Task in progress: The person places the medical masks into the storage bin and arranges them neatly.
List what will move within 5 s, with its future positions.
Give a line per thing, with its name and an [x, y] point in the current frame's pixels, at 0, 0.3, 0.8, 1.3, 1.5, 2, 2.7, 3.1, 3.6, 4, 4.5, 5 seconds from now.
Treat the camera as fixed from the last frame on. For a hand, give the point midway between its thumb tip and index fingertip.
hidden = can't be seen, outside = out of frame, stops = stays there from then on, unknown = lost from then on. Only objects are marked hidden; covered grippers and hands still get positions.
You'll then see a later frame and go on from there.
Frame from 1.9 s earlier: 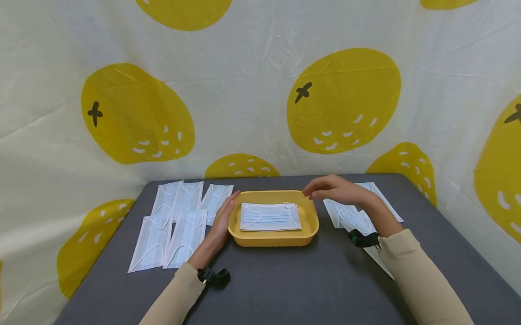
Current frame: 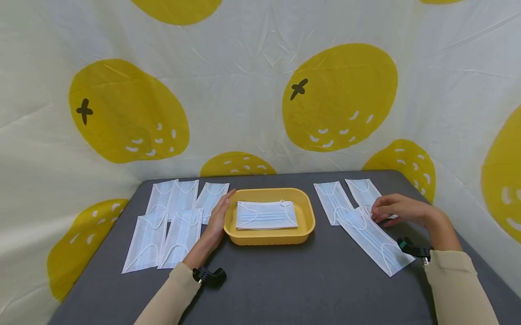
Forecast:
light blue medical mask: [374, 239] [374, 239] [374, 239] [373, 243] [373, 243] [370, 238] [367, 229] [369, 227] [367, 221] [364, 216] [362, 210] [359, 206]
right hand: [381, 214] [381, 214] [382, 220] [383, 224] [383, 228] [384, 224] [379, 215] [377, 213] [375, 210] [373, 208] [371, 202] [368, 199]

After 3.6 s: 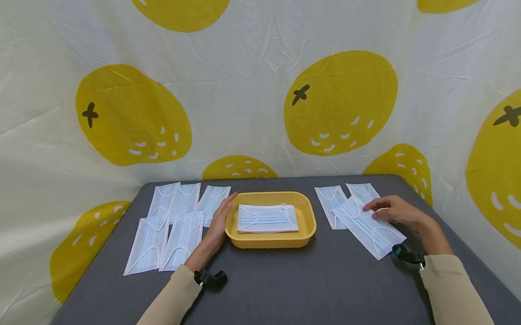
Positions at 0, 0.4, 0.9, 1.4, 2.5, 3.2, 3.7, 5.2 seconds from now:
light blue medical mask: [368, 227] [365, 221] [364, 216] [361, 213] [356, 209] [344, 206] [334, 201] [291, 194]
right hand: [375, 214] [373, 213] [372, 206] [369, 203] [363, 201] [352, 199] [342, 194] [297, 186]

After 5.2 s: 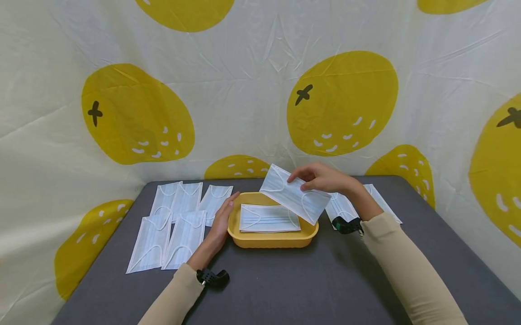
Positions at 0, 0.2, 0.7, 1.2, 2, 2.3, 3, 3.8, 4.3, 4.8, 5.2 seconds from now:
light blue medical mask: [295, 194] [292, 195] [284, 197] [279, 203] [273, 212] [272, 214] [271, 215] stops
right hand: [300, 186] [297, 187] [290, 190] [284, 196] [279, 205] [277, 206] [276, 206] [272, 201] [271, 198] [275, 199] [286, 200]

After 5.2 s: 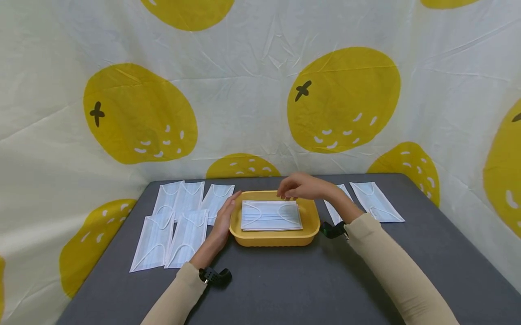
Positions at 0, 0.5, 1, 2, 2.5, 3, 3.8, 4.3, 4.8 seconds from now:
right hand: [286, 196] [322, 194] [351, 190] [378, 188] [388, 189] [390, 194] [394, 202] [393, 201] [392, 198]

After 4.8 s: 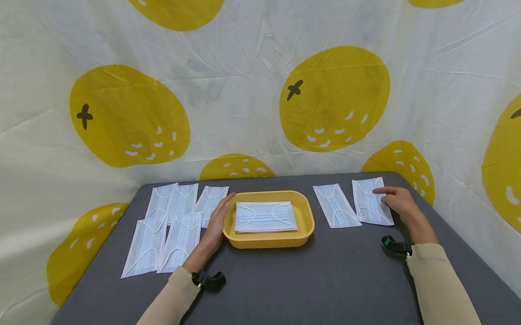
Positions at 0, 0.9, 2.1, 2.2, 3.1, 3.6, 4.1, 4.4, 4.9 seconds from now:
light blue medical mask: [372, 201] [374, 200] [371, 194] [371, 194] [366, 192] [364, 190] [361, 190] stops
right hand: [386, 197] [381, 196] [377, 189] [376, 188] [371, 185] [369, 184] [366, 183] stops

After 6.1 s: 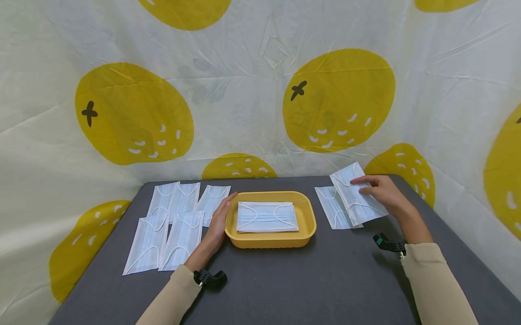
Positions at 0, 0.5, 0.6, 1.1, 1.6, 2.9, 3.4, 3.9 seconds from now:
light blue medical mask: [358, 193] [357, 194] [357, 194] [356, 193] [356, 193] [331, 188] [305, 187] [282, 196]
right hand: [362, 186] [361, 187] [361, 187] [360, 186] [360, 186] [333, 182] [306, 182] [282, 191]

